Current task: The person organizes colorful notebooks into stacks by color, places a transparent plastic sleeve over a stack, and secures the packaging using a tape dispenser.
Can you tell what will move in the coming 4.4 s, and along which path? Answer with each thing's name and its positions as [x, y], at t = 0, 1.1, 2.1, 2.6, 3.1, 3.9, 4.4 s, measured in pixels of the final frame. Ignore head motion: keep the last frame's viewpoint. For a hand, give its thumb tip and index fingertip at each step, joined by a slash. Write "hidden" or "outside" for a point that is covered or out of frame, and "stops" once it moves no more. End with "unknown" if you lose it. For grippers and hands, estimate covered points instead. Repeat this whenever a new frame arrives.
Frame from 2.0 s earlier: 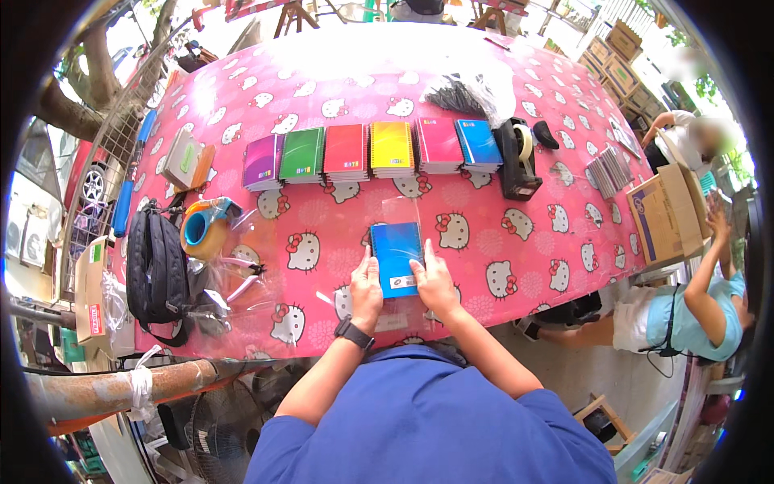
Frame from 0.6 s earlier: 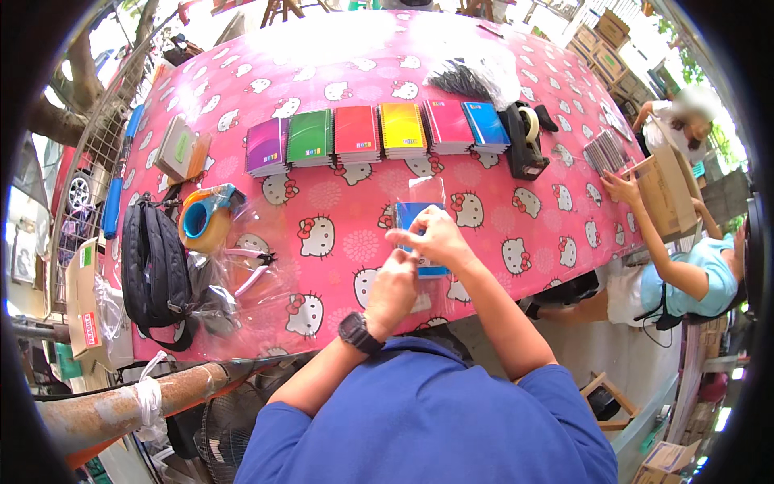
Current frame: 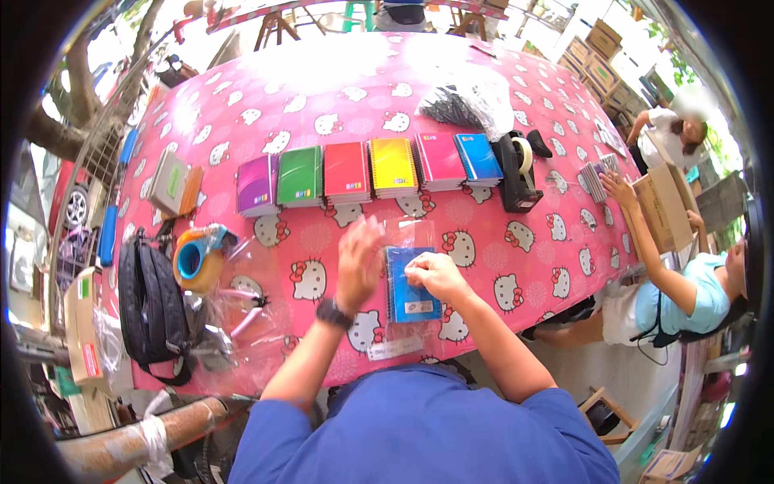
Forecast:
plastic-wrapped notebook stack with blue cover: [412, 286] [404, 285] [407, 284] [416, 283] [412, 261] [425, 285] [422, 282]
left hand: [384, 254]/[387, 230] [407, 311]/[405, 268] [410, 307]/[408, 263] [394, 293]/[386, 255] [410, 290]/[394, 245] [410, 317]/[408, 283] [379, 319]/[415, 292]
right hand: [407, 270]/[408, 276] [442, 262]/[459, 207] [480, 230]/[485, 223] [447, 297]/[458, 278] [425, 296]/[438, 248] [448, 324]/[450, 293] [439, 335]/[420, 307]

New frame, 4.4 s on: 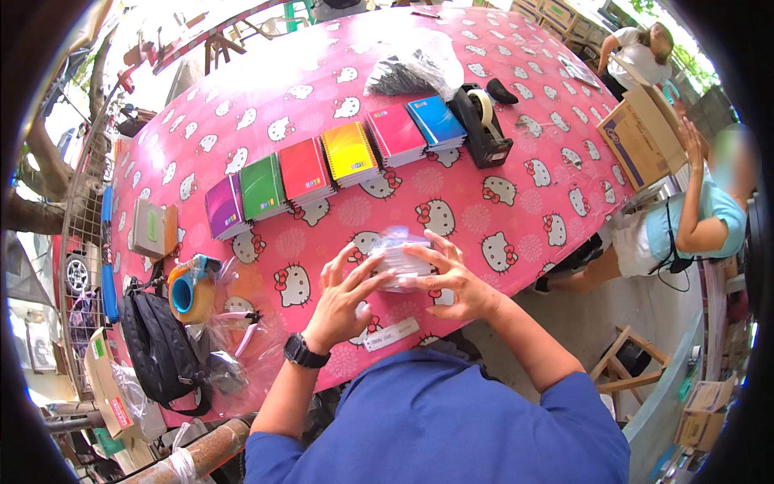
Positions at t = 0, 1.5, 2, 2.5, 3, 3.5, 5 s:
left hand: [366, 309]/[394, 274] [377, 308]/[405, 274] [381, 314]/[408, 273] [399, 292]/[405, 269] [406, 289]/[400, 248] [396, 265]/[371, 230] [421, 307]/[416, 266]
right hand: [432, 312]/[403, 288] [504, 163]/[503, 166] [399, 257]/[418, 251] [418, 295]/[421, 284] [415, 276]/[414, 255] [402, 266]/[415, 252] [405, 270]/[415, 239]

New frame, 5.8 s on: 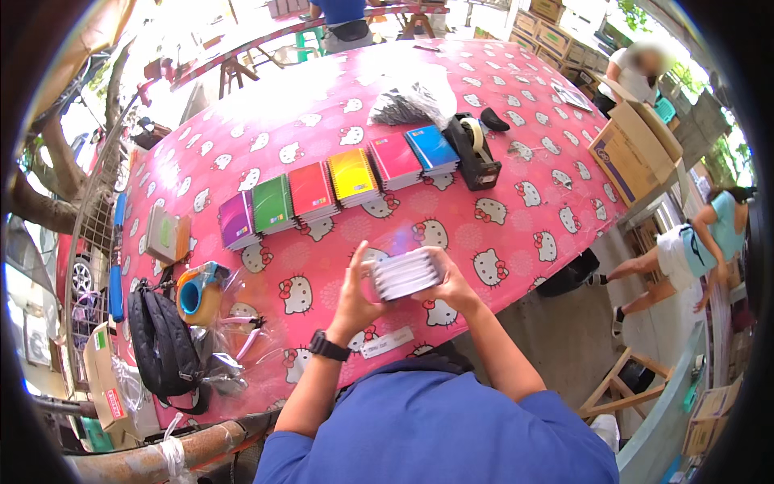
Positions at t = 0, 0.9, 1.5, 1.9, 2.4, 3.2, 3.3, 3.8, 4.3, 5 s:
plastic-wrapped notebook stack with blue cover: [405, 273] [378, 280] [380, 283] [380, 277] [382, 280] [381, 276] [381, 275] [380, 277] [381, 279] [386, 283]
left hand: [399, 302]/[356, 242] [363, 260]/[326, 210] [364, 331]/[364, 289] [368, 321]/[392, 286] [363, 325]/[389, 288] [368, 329]/[392, 284] [369, 330]/[392, 283] [372, 297]/[364, 257] [369, 278]/[362, 252] [372, 297]/[385, 284]
right hand: [413, 298]/[416, 252] [426, 292]/[422, 246] [427, 308]/[391, 299] [417, 321]/[383, 302] [485, 159]/[492, 163] [376, 271]/[389, 269] [375, 275]/[392, 271] [416, 269]/[420, 244] [385, 263]/[380, 253] [393, 306]/[391, 293]

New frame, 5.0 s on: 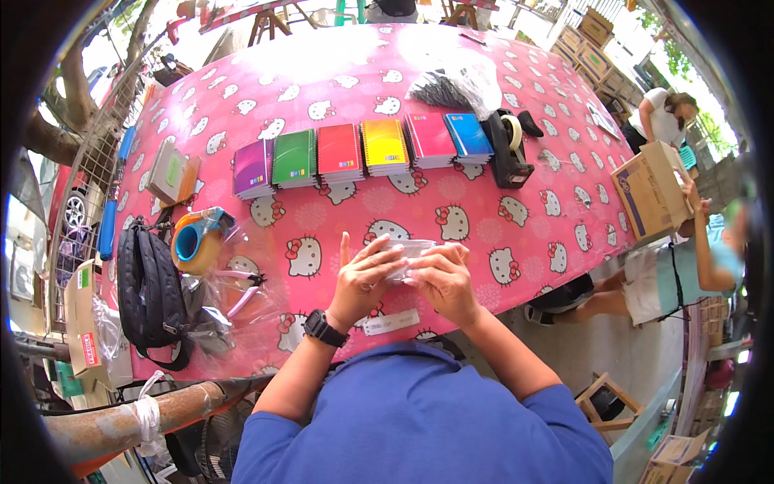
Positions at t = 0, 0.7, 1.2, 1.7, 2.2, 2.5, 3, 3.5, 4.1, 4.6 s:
plastic-wrapped notebook stack with blue cover: [408, 261] [407, 262] [409, 260] [398, 270] [403, 268] [409, 267] [408, 263] [407, 266] [584, 218] [619, 204]
left hand: [388, 274]/[405, 262] [401, 270]/[402, 262] [397, 254]/[387, 216] [417, 307]/[416, 271] [417, 305]/[417, 272] [417, 306]/[420, 271] [420, 312]/[422, 270] [396, 299]/[389, 237] [463, 261]/[451, 237] [342, 294]/[336, 282]
right hand: [409, 287]/[411, 273] [414, 275]/[420, 272] [406, 249]/[417, 243] [492, 174]/[493, 168] [529, 171]/[529, 174] [525, 184]/[527, 189] [410, 263]/[422, 242] [431, 259]/[435, 245] [589, 222]/[579, 220] [460, 201]/[458, 196]

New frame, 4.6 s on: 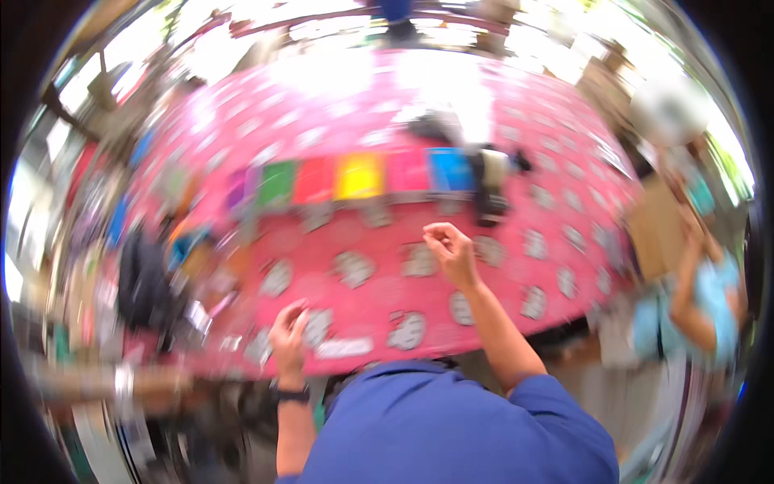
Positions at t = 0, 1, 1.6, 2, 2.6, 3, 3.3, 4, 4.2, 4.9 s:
clear plastic sheet: hidden [163, 322] [127, 330] [370, 280] [351, 282] [313, 271] [311, 273] [282, 285] stops
left hand: [305, 315]/[302, 304] [240, 334]/[195, 331] [242, 311]/[275, 287] [322, 285]/[330, 262] [315, 275]/[304, 267] [307, 282]/[298, 278] [314, 284]/[312, 278] [348, 289]/[348, 273] [349, 293]/[351, 282] [348, 293]/[348, 282]
right hand: [431, 239]/[430, 233] [227, 283]/[229, 286] [317, 297]/[320, 295] [391, 318]/[395, 314] [377, 302]/[384, 274] [379, 302]/[390, 271] [345, 298]/[356, 264] [296, 232]/[293, 221] [246, 212]/[241, 198] [253, 198]/[252, 194]

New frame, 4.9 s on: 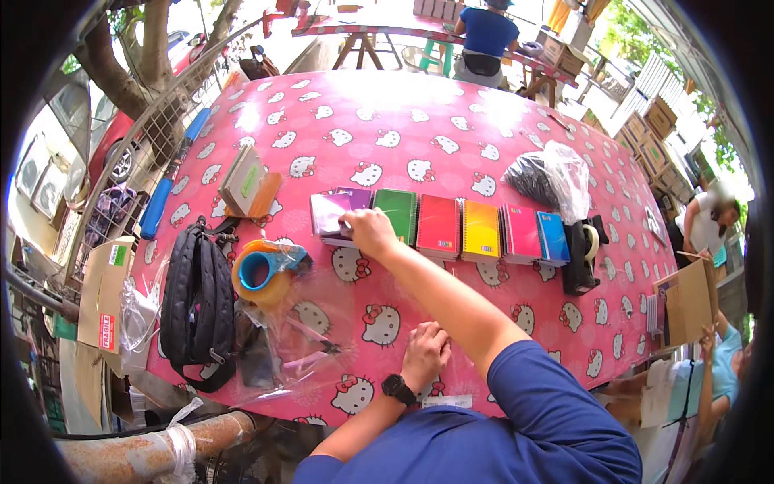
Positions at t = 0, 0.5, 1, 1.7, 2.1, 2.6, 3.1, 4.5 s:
purple spiral notebooks: [339, 212] [456, 305] [444, 338] [443, 332] stops
green spiral notebooks: [397, 213] [397, 213] [397, 213] [397, 213] [397, 213] [387, 223] [454, 327] [483, 339]
red spiral notebooks: [438, 225] [438, 225] [438, 225] [438, 225] [438, 225] [438, 225] [438, 225] [461, 245]
left hand: [448, 346]/[450, 335] [404, 311]/[400, 288] [421, 344]/[416, 316] [427, 368]/[423, 330] [434, 366]/[432, 327] [447, 363]/[436, 327] [445, 367]/[417, 323] [441, 363]/[434, 326]
right hand: [350, 226]/[348, 221] [468, 277]/[457, 260] [472, 338]/[476, 317] [453, 370]/[460, 332] [422, 271]/[427, 248] [400, 244]/[395, 232] [463, 295]/[461, 293] [490, 239]/[485, 234]

